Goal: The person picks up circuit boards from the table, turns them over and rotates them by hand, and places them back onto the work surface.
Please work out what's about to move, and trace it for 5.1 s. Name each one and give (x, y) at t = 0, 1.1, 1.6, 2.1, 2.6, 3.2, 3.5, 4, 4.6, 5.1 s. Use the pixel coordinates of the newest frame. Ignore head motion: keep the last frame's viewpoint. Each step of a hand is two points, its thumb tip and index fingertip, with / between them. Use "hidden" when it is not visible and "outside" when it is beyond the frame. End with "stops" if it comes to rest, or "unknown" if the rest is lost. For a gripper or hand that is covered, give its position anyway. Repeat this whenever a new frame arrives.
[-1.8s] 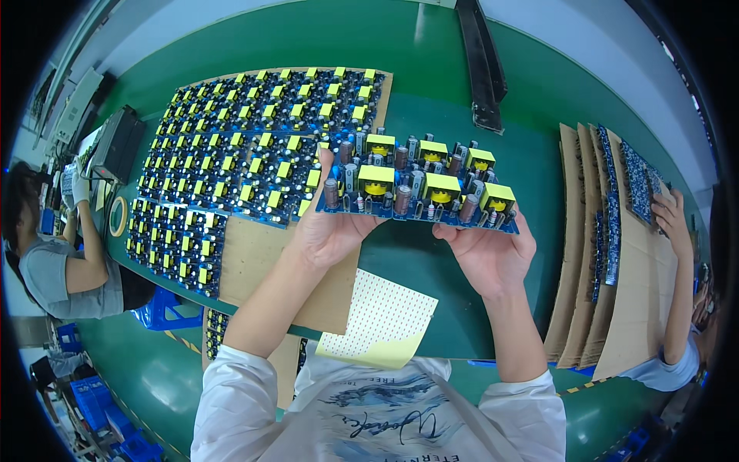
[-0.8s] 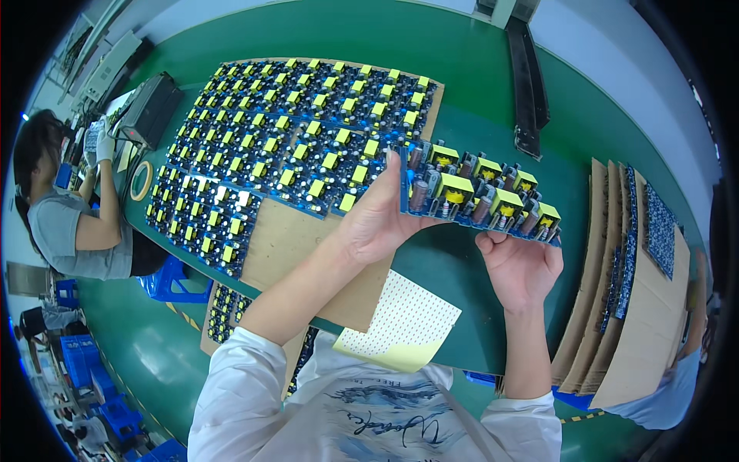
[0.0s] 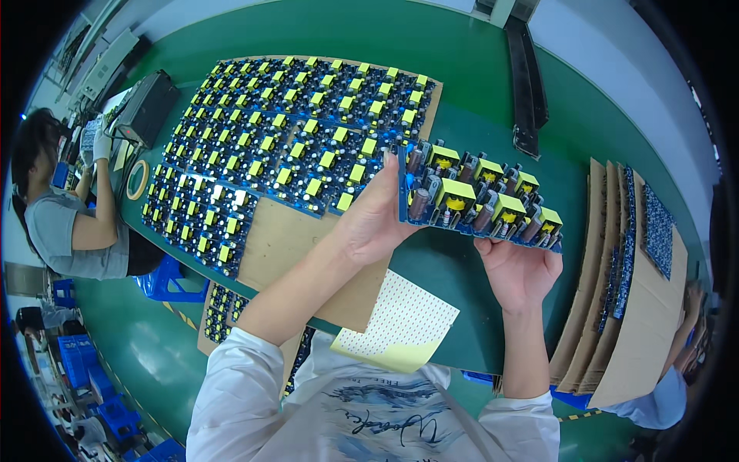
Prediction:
blue circuit board panel with six yellow transformers: (482, 199) (451, 236) (457, 207) (452, 226) (453, 229) (441, 205) (439, 201) (438, 209) (454, 251) (435, 204)
left hand: (382, 145)/(438, 151) (330, 146)/(408, 139) (370, 147)/(422, 148) (405, 176)/(439, 178) (404, 175)/(440, 177) (383, 150)/(405, 152) (381, 154)/(402, 155) (381, 163)/(410, 164) unknown
right hand: (556, 231)/(530, 193) (534, 302)/(516, 195) (545, 253)/(510, 185) (501, 271)/(505, 197) (513, 276)/(507, 205) (506, 218)/(498, 226) (514, 210)/(494, 215) (526, 221)/(500, 225) (517, 303)/(493, 256) (529, 235)/(506, 224)

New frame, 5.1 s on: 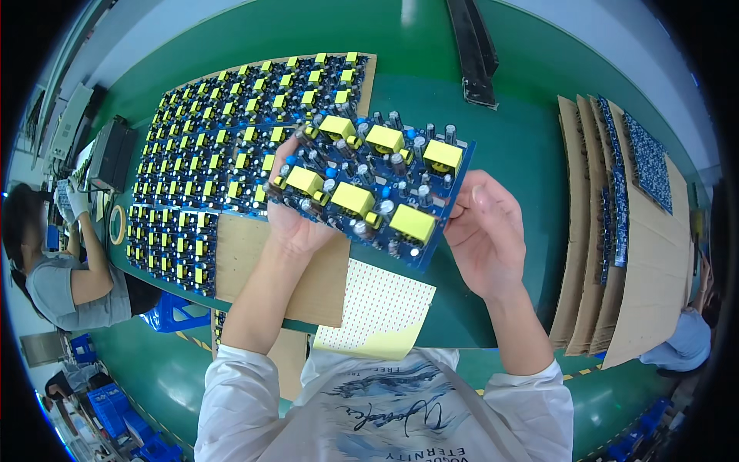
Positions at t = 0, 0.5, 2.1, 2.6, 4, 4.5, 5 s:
blue circuit board panel with six yellow transformers: (369, 182) (379, 187) (407, 186) (418, 179) (250, 271) (239, 261) (239, 261)
left hand: (293, 139)/(351, 119) (270, 139)/(330, 112) (280, 159)/(355, 119) (316, 158)/(351, 134) (227, 311)/(226, 291) (218, 316)/(198, 301) (291, 311)/(293, 296)
right hand: (481, 194)/(451, 187) (478, 179)/(448, 164) (495, 170)/(473, 158) (490, 167)/(467, 156) (399, 208)/(379, 211) (391, 210)/(382, 204) (605, 192)/(616, 177)

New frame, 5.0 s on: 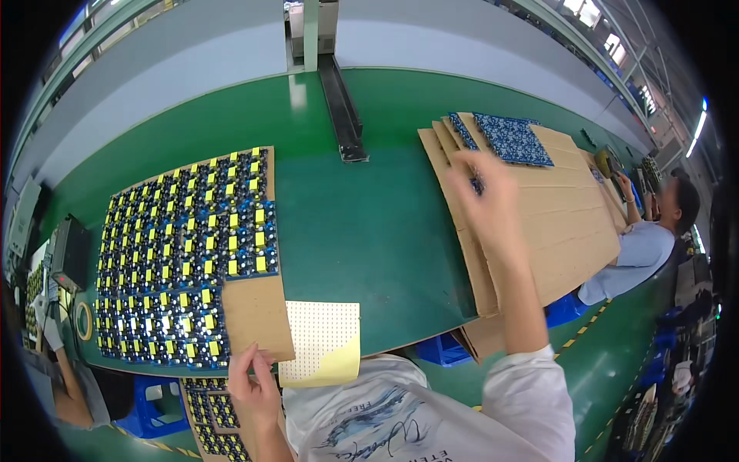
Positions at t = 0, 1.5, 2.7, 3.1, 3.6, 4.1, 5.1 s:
blue circuit board panel with six yellow transformers: (500, 137) (319, 218) (302, 227) (301, 233) (306, 233) (309, 232) (297, 237)
left hand: (252, 357)/(251, 344) (216, 287)/(224, 194) (207, 243)/(240, 210) (211, 240)/(239, 209) (215, 244)/(243, 210) (217, 245)/(243, 212) (209, 246)/(226, 200)
right hand: (453, 177)/(458, 162) (363, 178)/(337, 180) (360, 203)/(333, 196) (364, 210)/(337, 195) (374, 214)/(344, 193) (376, 212)/(345, 192) (363, 236)/(351, 176)

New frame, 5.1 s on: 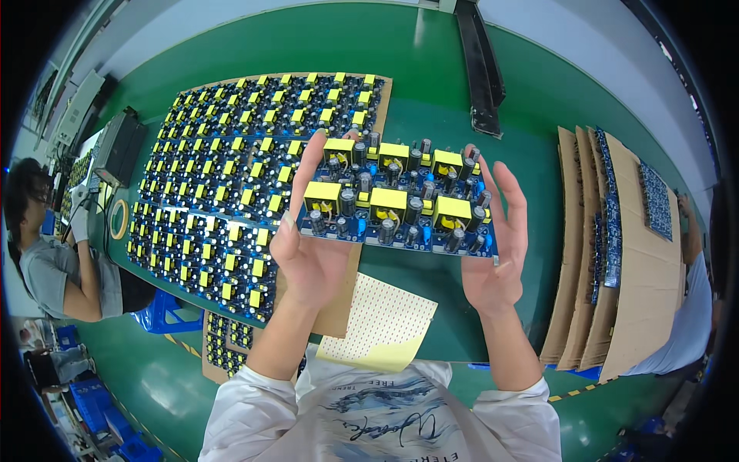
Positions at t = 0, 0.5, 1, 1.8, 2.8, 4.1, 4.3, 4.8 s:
blue circuit board panel with six yellow transformers: (395, 199) (407, 193) (413, 191) (414, 189) (397, 198) (403, 197) stops
left hand: (284, 209)/(322, 134) (298, 219)/(322, 142) (315, 211)/(331, 148) (325, 199)/(333, 149) (278, 194)/(328, 144) (287, 184)/(337, 154) (290, 183)/(337, 155) (305, 190)/(339, 153)
right hand: (502, 266)/(496, 162) (524, 231)/(491, 159) (524, 215)/(484, 159) (518, 209)/(479, 161) (468, 247)/(472, 176) (491, 228)/(464, 181) (491, 226)/(464, 180) (496, 225)/(470, 173)

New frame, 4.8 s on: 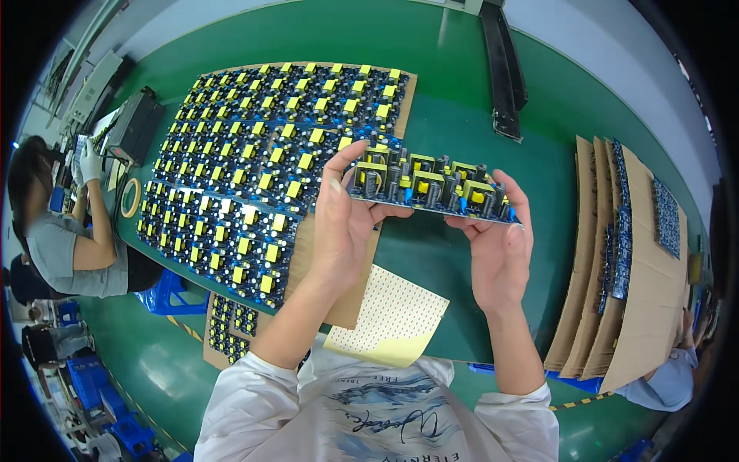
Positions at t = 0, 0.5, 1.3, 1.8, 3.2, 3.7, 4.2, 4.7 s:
blue circuit board panel with six yellow transformers: (430, 188) (426, 192) (420, 209) (415, 215) (438, 206) (446, 200) (428, 211) (429, 212)
left hand: (331, 176)/(364, 143) (317, 197)/(351, 126) (305, 170)/(373, 134) (292, 177)/(357, 124) unknown
right hand: (516, 225)/(491, 173) (509, 256)/(510, 164) (439, 279)/(528, 190) (438, 297)/(534, 195) (505, 278)/(528, 184) (528, 269)/(537, 180) (496, 324)/(557, 168) (494, 330)/(549, 162)

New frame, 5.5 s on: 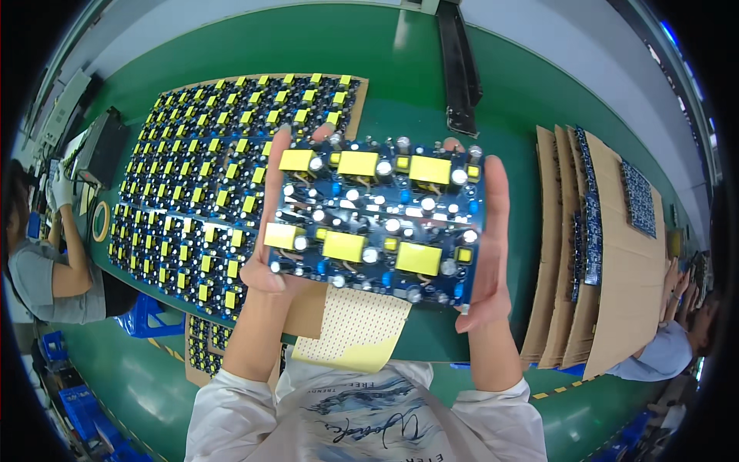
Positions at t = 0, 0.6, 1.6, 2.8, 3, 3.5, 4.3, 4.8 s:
blue circuit board panel with six yellow transformers: (372, 219) (359, 188) (375, 194) (369, 227) (367, 220) (371, 218) (369, 221) (378, 227)
left hand: (285, 281)/(288, 126) (290, 256)/(281, 122) unknown
right hand: (450, 322)/(483, 149) (466, 253)/(445, 161) (473, 244)/(445, 167) (464, 312)/(452, 176) (463, 299)/(453, 172) (469, 282)/(446, 172) (473, 257)/(427, 172) (470, 251)/(420, 173)

